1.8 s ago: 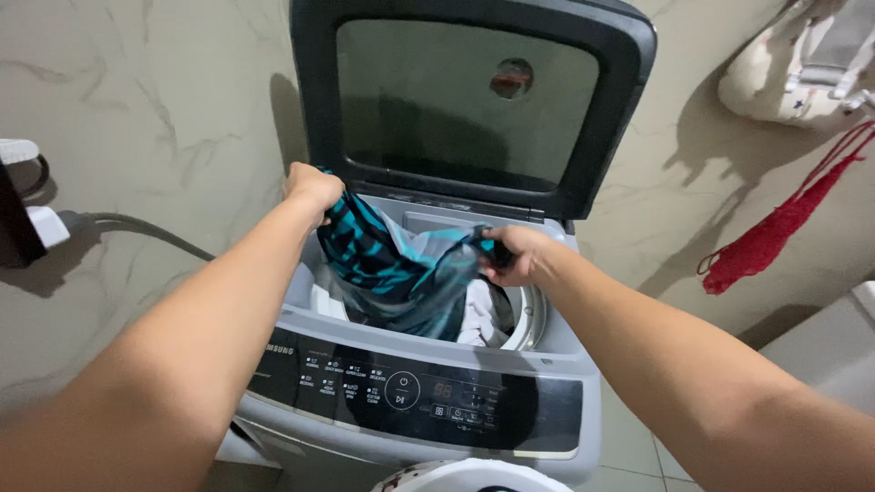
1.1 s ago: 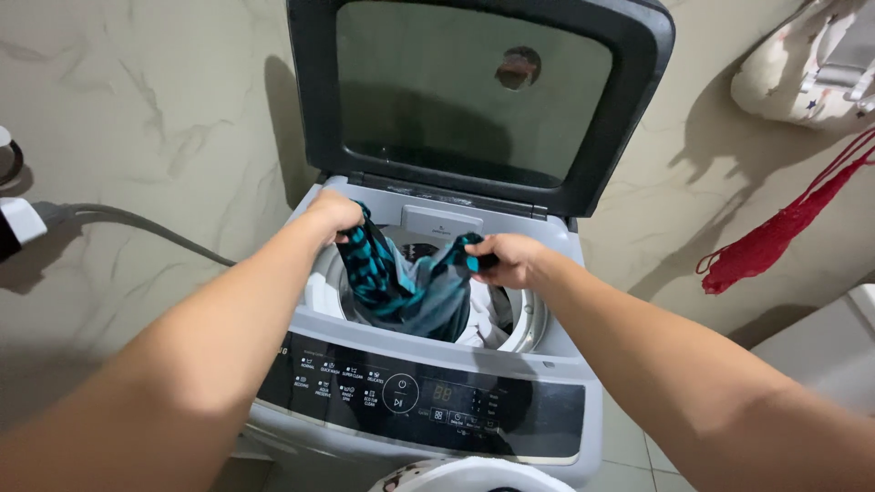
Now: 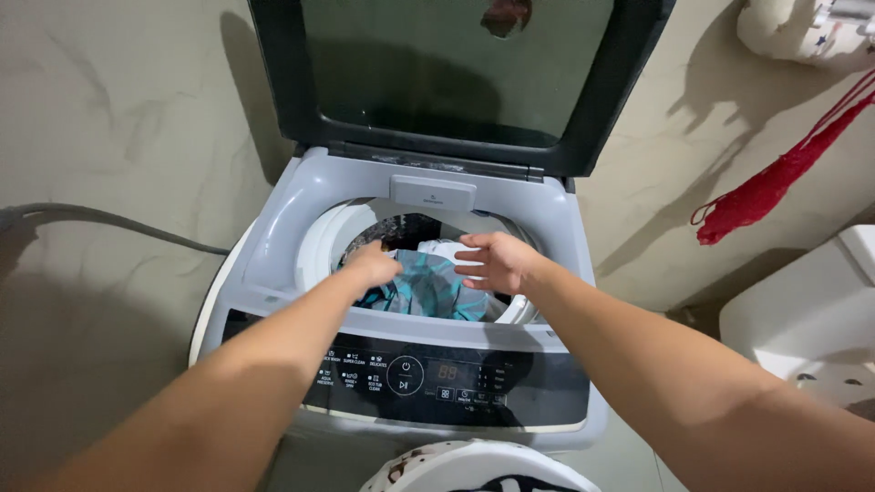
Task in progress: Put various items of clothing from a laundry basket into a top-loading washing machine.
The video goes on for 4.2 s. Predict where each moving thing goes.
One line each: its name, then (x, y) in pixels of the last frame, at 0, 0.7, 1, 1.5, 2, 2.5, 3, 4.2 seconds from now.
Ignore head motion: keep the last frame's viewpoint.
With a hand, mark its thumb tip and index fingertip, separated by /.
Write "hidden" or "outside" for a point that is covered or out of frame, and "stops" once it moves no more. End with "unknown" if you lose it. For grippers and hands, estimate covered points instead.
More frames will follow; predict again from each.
teal, gray and black patterned garment: (427, 287) (427, 287) (427, 287) (427, 287) (427, 287) (424, 281) (418, 287) (395, 266)
left hand: (398, 272)/(386, 257) (404, 292)/(398, 275) (407, 293)/(402, 283) (414, 298)/(399, 282) (407, 300)/(371, 275) (403, 295)/(371, 279) (406, 296)/(378, 275) (372, 237)/(360, 246)
right hand: (466, 237)/(457, 239) (483, 286)/(481, 281) (494, 285)/(492, 278) (489, 296)/(491, 287) (461, 300)/(464, 298) (457, 298)/(465, 298) (443, 313)/(458, 315) (431, 275)/(441, 273)

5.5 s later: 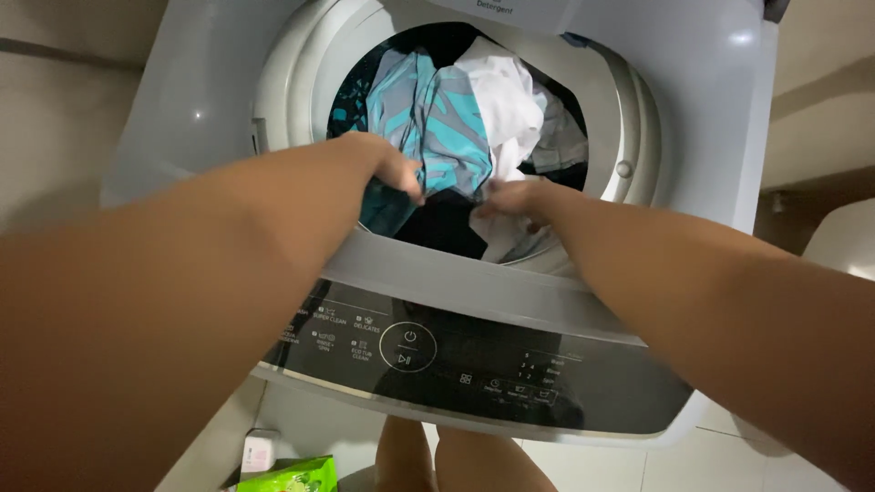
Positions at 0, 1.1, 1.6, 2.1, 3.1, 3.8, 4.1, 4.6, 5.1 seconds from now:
teal, gray and black patterned garment: (424, 130) (386, 133) (400, 184) (412, 195) hidden hidden hidden hidden hidden
large white garment: (506, 123) (480, 150) (491, 153) (518, 167) hidden hidden hidden hidden hidden
left hand: (417, 205)/(419, 162) (422, 199)/(415, 171) (440, 185)/(415, 157) (496, 188)/(470, 135) outside outside outside outside outside
right hand: (476, 217)/(492, 183) (479, 221)/(492, 169) (505, 217)/(522, 144) (571, 220)/(613, 138) outside outside outside outside outside

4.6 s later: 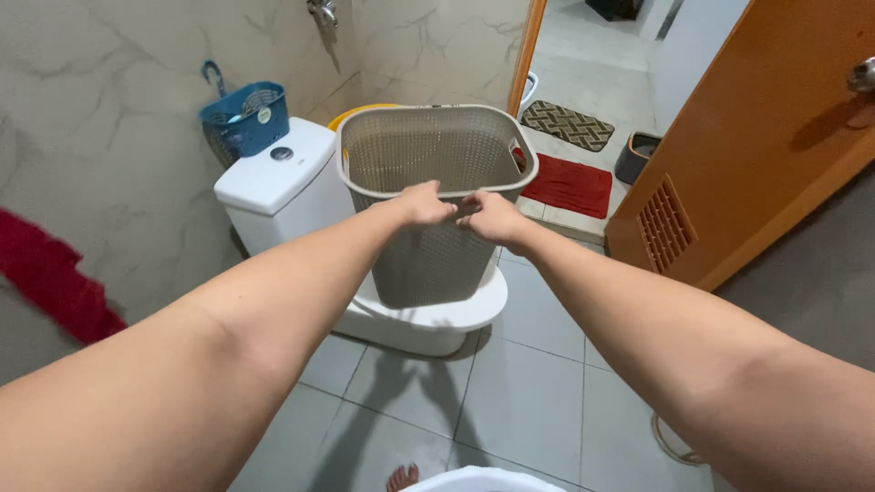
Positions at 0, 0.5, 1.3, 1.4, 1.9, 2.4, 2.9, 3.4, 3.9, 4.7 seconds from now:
yellow shorts: hidden hidden (472, 250) (472, 250) (472, 250) (472, 250) (477, 248) (483, 243) (479, 238) (462, 215)
left hand: (454, 214)/(439, 194) (427, 174)/(412, 165) (448, 207)/(436, 206) (448, 210)/(437, 212) (443, 221)/(432, 237) (445, 226)/(440, 232) (448, 230)/(443, 235) (453, 220)/(446, 233) (447, 229)/(440, 238) (443, 181)/(451, 187)
right hand: (460, 224)/(463, 206) (474, 171)/(478, 160) (478, 192)/(477, 194) (475, 200)/(476, 200) (470, 225)/(476, 233) (469, 231)/(474, 233) (470, 235)/(473, 233) (476, 225)/(483, 235) (478, 219)/(484, 222) (450, 173)/(449, 177)

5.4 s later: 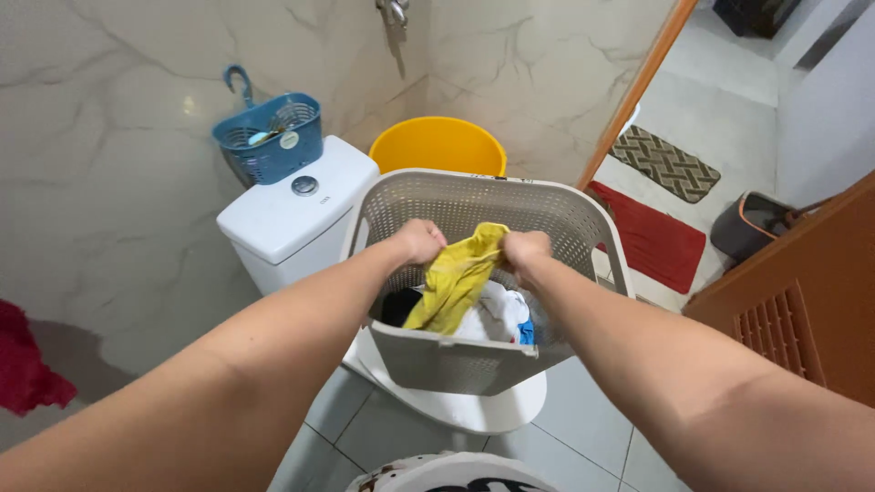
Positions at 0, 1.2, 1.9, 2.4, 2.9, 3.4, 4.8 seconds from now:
yellow shorts: (455, 279) (434, 260) (240, 386) (83, 465) outside outside outside
left hand: (436, 248)/(443, 245) (403, 231)/(432, 211) (211, 299)/(240, 288) (27, 419)/(59, 398) outside outside outside
right hand: (499, 242)/(499, 243) (453, 283)/(499, 209) (279, 343)/(297, 270) (132, 374)/(132, 347) outside outside outside

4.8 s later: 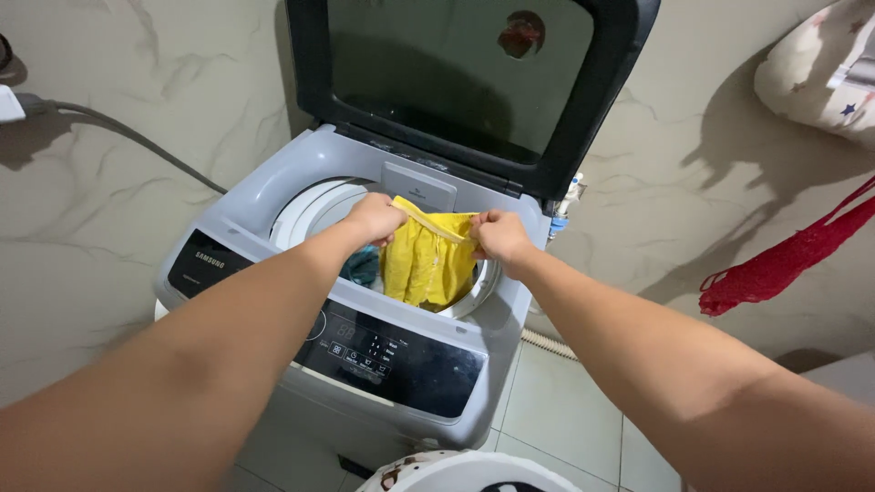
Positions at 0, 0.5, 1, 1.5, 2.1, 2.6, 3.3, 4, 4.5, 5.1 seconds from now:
yellow shorts: (428, 260) (426, 280) (441, 304) (441, 304) (441, 304) (441, 304) (441, 304) hidden hidden hidden
left hand: (404, 216)/(399, 221) (413, 240)/(396, 256) (405, 282)/(387, 274) (414, 292)/(398, 282) (421, 289)/(399, 290) (432, 294)/(415, 291) (535, 273)/(514, 255) outside outside outside
right hand: (471, 228)/(467, 225) (472, 257)/(465, 258) (467, 288)/(462, 288) (469, 296)/(465, 296) (479, 304)/(483, 290) (496, 323)/(499, 299) (572, 303)/(596, 279) outside outside outside

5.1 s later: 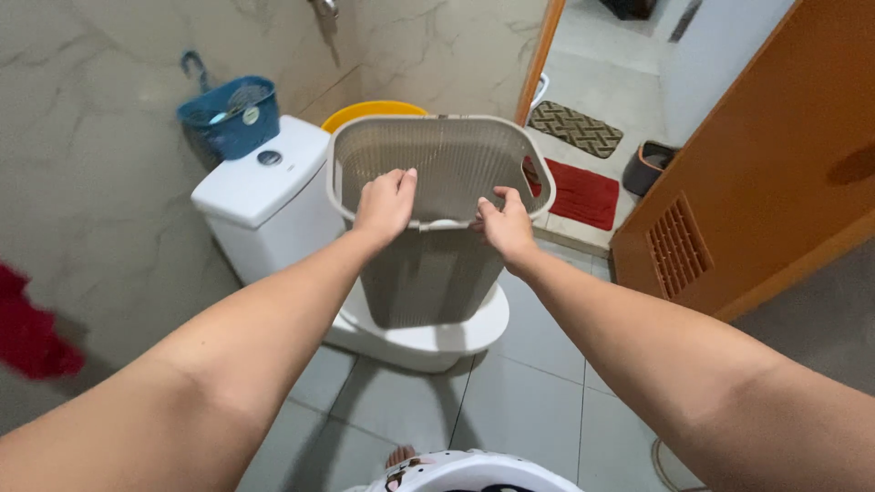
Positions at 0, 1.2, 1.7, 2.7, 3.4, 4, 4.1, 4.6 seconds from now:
small white garment: (443, 224) (443, 224) (443, 224) (413, 247) (417, 249) (400, 198) (400, 195) (418, 178)
left hand: (410, 170)/(406, 186) (393, 178)/(397, 194) (398, 209)/(401, 229) (364, 239)/(371, 259) (376, 250)/(377, 260) (410, 240)/(399, 241) (411, 240)/(403, 242) (418, 170)/(426, 183)
right hand: (483, 200)/(496, 189) (460, 173)/(462, 179) (453, 215)/(454, 225) (428, 279)/(445, 285) (433, 275)/(436, 278) (404, 208)/(410, 215) (408, 199)/(413, 204) (445, 205)/(440, 202)

